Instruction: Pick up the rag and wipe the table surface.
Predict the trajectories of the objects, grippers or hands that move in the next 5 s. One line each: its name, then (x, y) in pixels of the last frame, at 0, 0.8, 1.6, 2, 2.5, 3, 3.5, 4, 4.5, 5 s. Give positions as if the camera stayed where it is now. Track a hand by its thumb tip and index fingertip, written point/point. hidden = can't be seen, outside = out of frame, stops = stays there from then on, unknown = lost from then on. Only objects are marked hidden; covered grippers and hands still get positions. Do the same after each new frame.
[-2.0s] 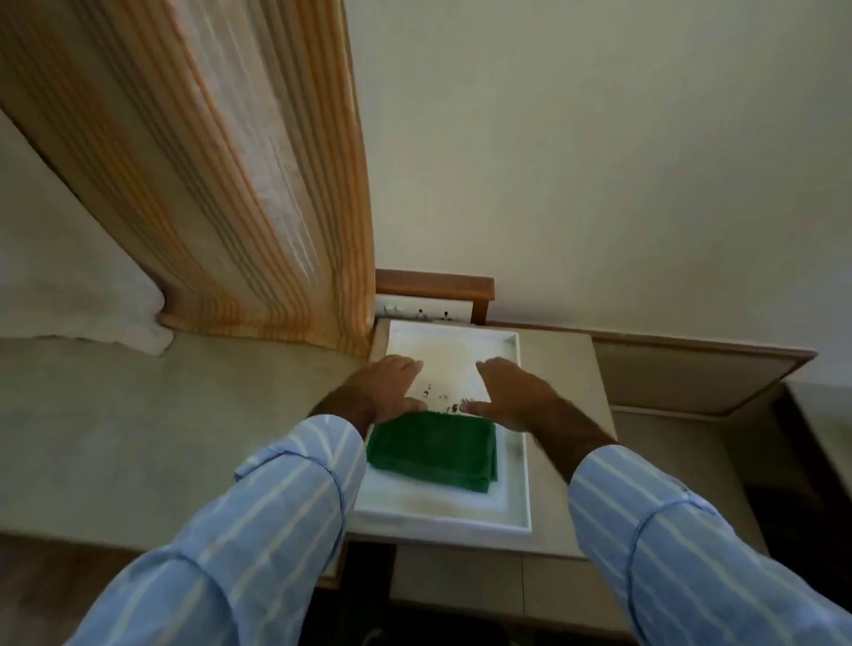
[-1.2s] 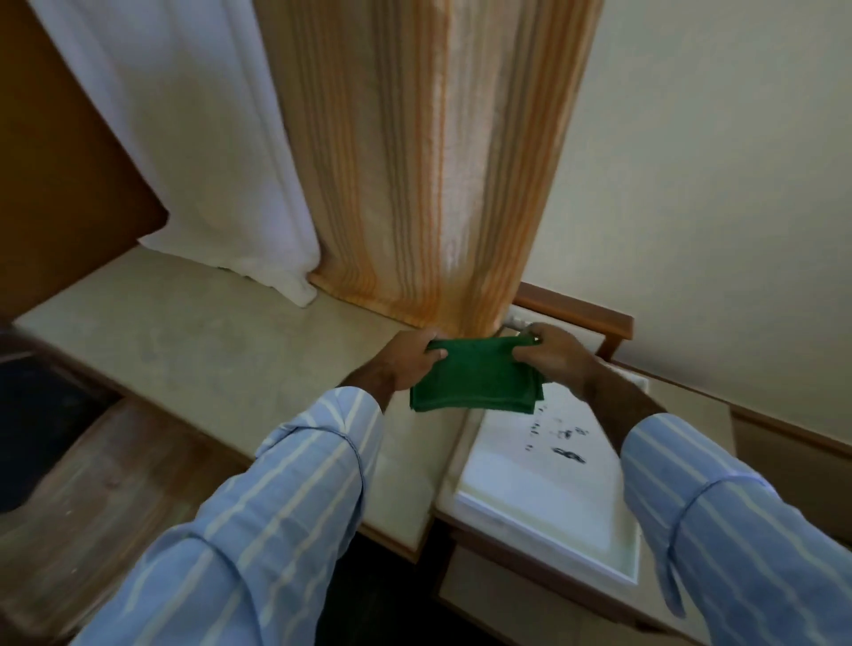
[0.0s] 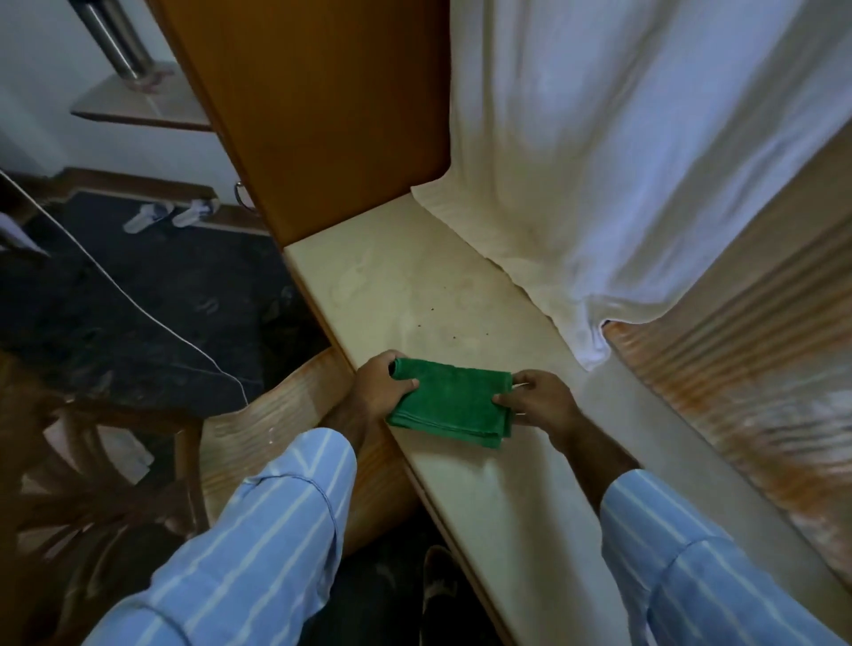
folded green rag: (451, 401) (400, 381) (448, 255) (424, 312) (419, 347) (487, 313) (438, 346) (432, 264) (421, 324) (393, 338)
left hand: (418, 383)/(411, 371) (424, 403)/(410, 376) (468, 269)/(457, 253) (443, 336)/(435, 309) (432, 381)/(428, 351) (501, 351)/(494, 321) (448, 387)/(445, 352) (455, 290)/(437, 265) (440, 339)/(429, 326) (374, 337)/(365, 332)
right hand: (496, 403)/(504, 392) (502, 374)/(528, 352) (502, 372)/(529, 347) (501, 372)/(528, 348) (503, 386)/(537, 366) (503, 385)/(537, 365) (503, 384)/(537, 364) (503, 386)/(537, 366) (456, 335)/(472, 322) (415, 337)/(425, 326)

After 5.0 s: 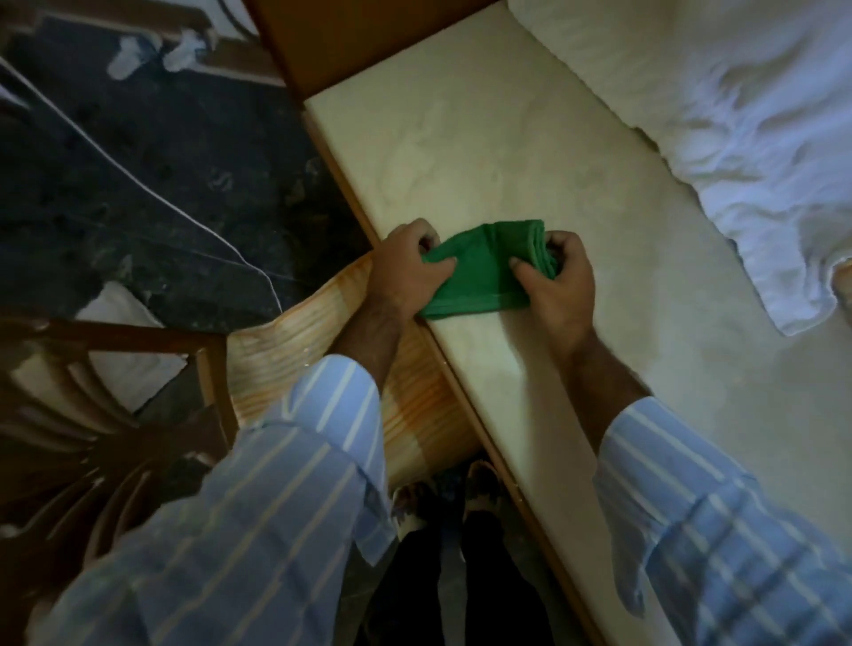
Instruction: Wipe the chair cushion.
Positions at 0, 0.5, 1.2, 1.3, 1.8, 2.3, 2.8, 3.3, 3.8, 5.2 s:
folded green rag: (485, 269) (314, 393) (290, 344) (292, 344) (297, 339) (317, 445) (250, 364) (305, 454) (274, 339) (310, 394)
left hand: (451, 261)/(437, 253) (277, 386)/(275, 394) (265, 355)/(247, 354) (266, 355)/(253, 344) (303, 357)/(305, 326) (323, 460)/(324, 432) (237, 399)/(231, 379) (308, 472)/(298, 444) (264, 370)/(255, 349) (334, 411)/(321, 388)
right hand: (516, 266)/(534, 249) (337, 361)/(349, 354) (315, 337)/(316, 331) (319, 332)/(324, 328) (346, 336)/(342, 313) (346, 338)/(338, 313) (356, 349)/(352, 321) (363, 355)/(361, 326) stops

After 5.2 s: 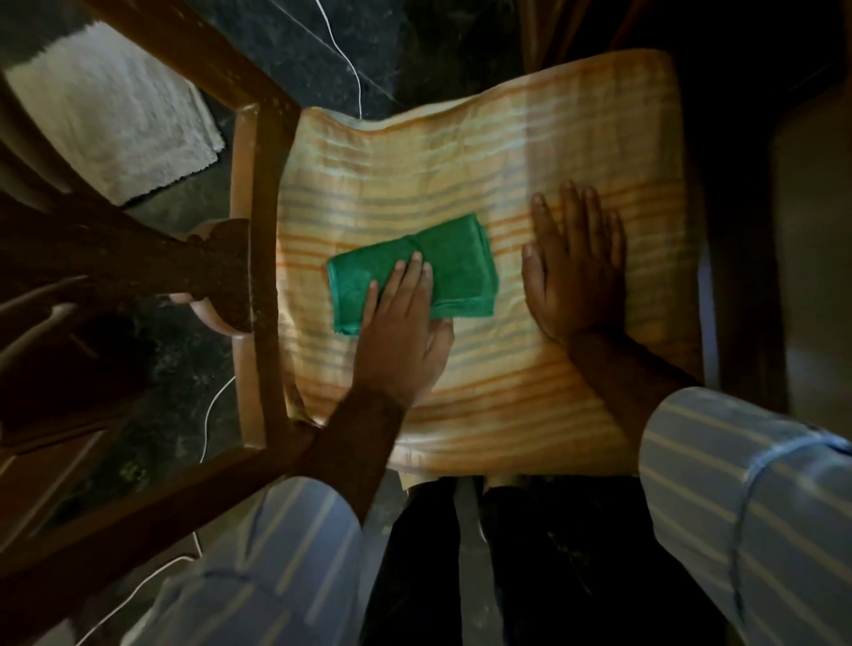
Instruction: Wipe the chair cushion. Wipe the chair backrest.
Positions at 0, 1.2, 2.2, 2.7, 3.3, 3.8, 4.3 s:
folded green rag: (413, 273) outside hidden outside hidden hidden hidden
right hand: (534, 243)/(546, 197) outside unknown

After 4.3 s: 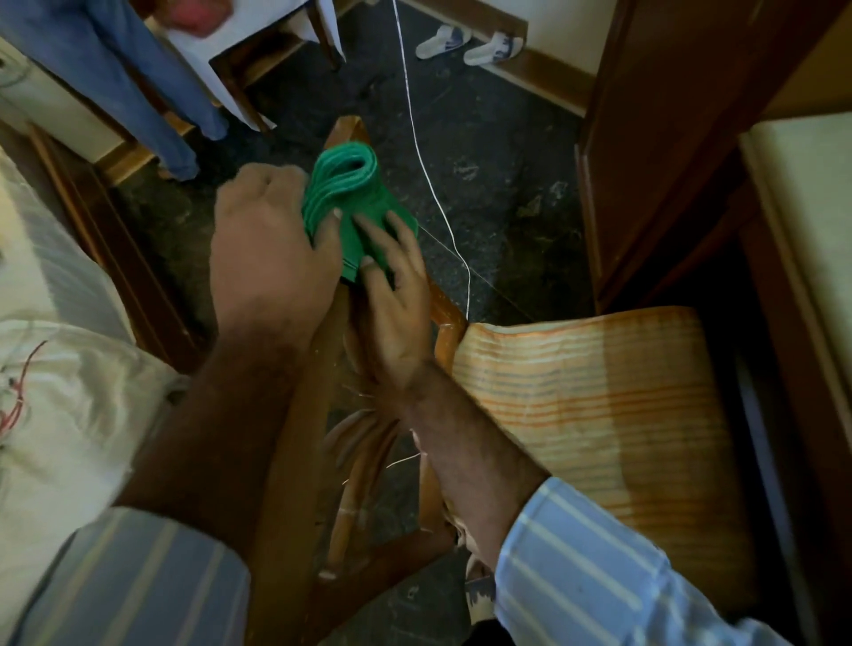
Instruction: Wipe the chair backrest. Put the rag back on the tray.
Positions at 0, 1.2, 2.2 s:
folded green rag: (354, 209) outside hidden
left hand: (328, 203)/(297, 181) outside unknown

